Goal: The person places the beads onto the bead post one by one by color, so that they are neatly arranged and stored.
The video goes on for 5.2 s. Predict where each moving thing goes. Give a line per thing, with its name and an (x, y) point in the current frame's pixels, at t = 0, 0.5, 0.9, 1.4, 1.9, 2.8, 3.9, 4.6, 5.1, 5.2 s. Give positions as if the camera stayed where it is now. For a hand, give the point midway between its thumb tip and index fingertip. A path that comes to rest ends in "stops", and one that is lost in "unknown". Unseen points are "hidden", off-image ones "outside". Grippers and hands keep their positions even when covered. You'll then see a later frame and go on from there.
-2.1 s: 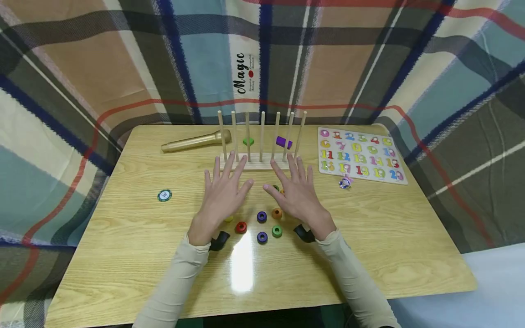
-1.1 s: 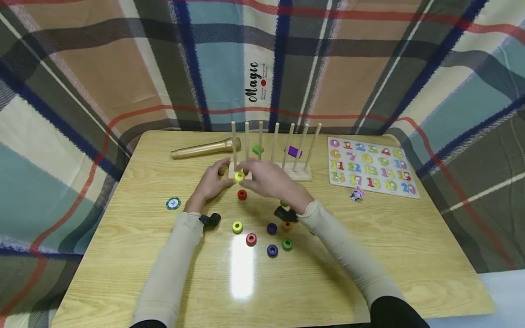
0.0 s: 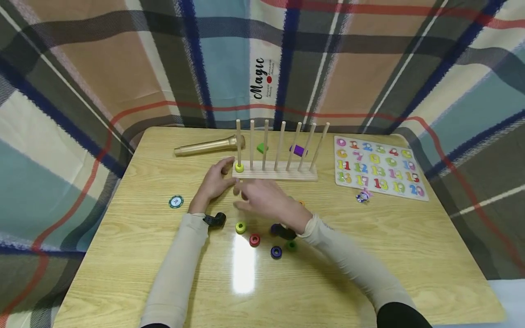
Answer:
yellow bead: (240, 228) (239, 206) (240, 119) (238, 121) (239, 163) stops
red bead: (246, 193) (246, 193) (246, 193) (246, 193) (246, 193) (252, 140) (251, 167) stops
red bead: (254, 240) (254, 240) (254, 240) (254, 240) (254, 240) (254, 240) (254, 240) (253, 223) (254, 121) (253, 121)
right hand: (229, 197) (232, 208) (233, 121) (231, 122) (234, 150) (244, 143) (245, 134) (244, 224) (246, 123) (245, 121)

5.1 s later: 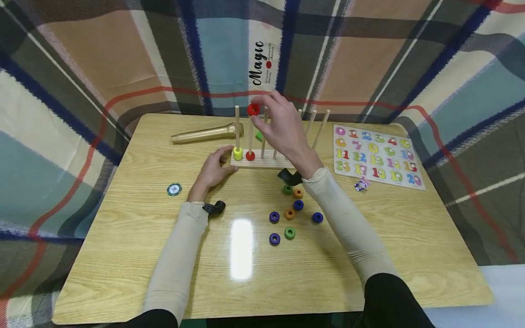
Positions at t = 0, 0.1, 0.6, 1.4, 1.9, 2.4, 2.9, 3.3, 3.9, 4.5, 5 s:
red bead: (253, 109) (252, 109) (251, 110) (250, 152) stops
dark purple bead: (274, 217) (274, 217) (274, 217) (274, 217) (274, 217) (271, 128) (267, 108) (265, 112) (262, 157) stops
dark purple bead: (275, 239) (275, 239) (275, 239) (275, 239) (275, 239) (275, 239) (275, 239) (275, 239) (275, 239) (275, 238) (270, 195)
right hand: (246, 111) (244, 108) (244, 109) (259, 179) (266, 219) (265, 132) (259, 107) (259, 108) (265, 143) (268, 243) (263, 196)

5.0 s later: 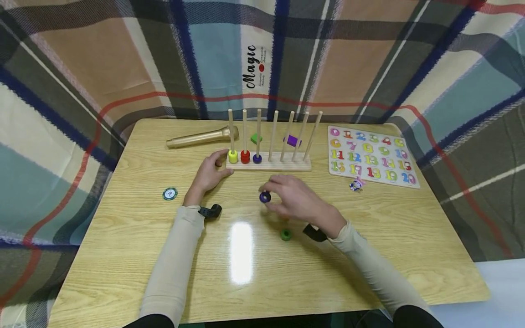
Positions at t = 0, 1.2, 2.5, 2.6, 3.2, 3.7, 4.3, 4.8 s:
dark purple bead: (265, 197) (258, 154) stops
green bead: (283, 191) (283, 191) (279, 114) (277, 112) (274, 132) (270, 160) stops
green bead: (285, 234) (285, 234) (285, 234) (285, 234) (285, 234) (285, 234) (283, 213) (282, 115)
right hand: (258, 198) (255, 112) (272, 117) (271, 113) (271, 113) (278, 200) (274, 215) (275, 116)

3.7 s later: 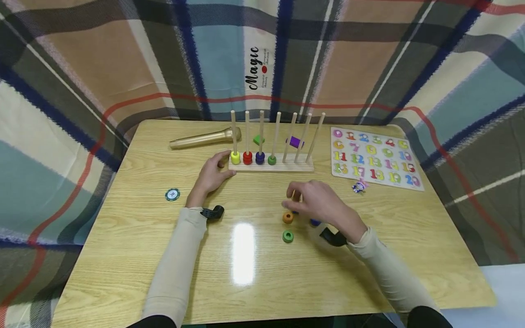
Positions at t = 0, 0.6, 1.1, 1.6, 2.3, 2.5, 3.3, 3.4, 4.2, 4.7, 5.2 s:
green bead: (288, 236) (286, 215) (285, 116) (278, 115) (273, 156) stops
orange bead: (296, 196) (296, 196) (296, 196) (296, 196) (296, 196) (296, 196) (298, 156) (299, 140) (296, 113) (284, 162) (284, 162)
right hand: (281, 201) (277, 216) (278, 117) (272, 116) (285, 162) (288, 186) (290, 157) (292, 141) (287, 114) (290, 132) (282, 220)

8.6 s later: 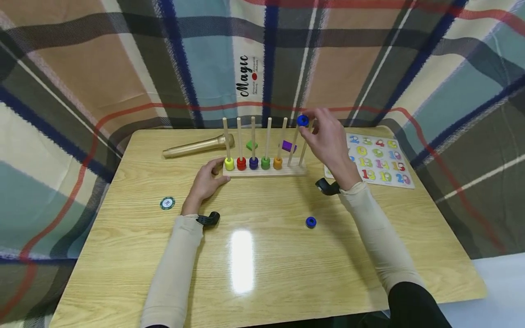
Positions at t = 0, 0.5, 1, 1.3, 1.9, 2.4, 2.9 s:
blue bead: (303, 120) (300, 119) (289, 164) stops
blue bead: (311, 222) (311, 222) (311, 222) (311, 222) (306, 223) (301, 153) (302, 118)
right hand: (296, 121) (293, 120) (294, 122) (294, 170) (297, 226) (294, 155) (294, 119)

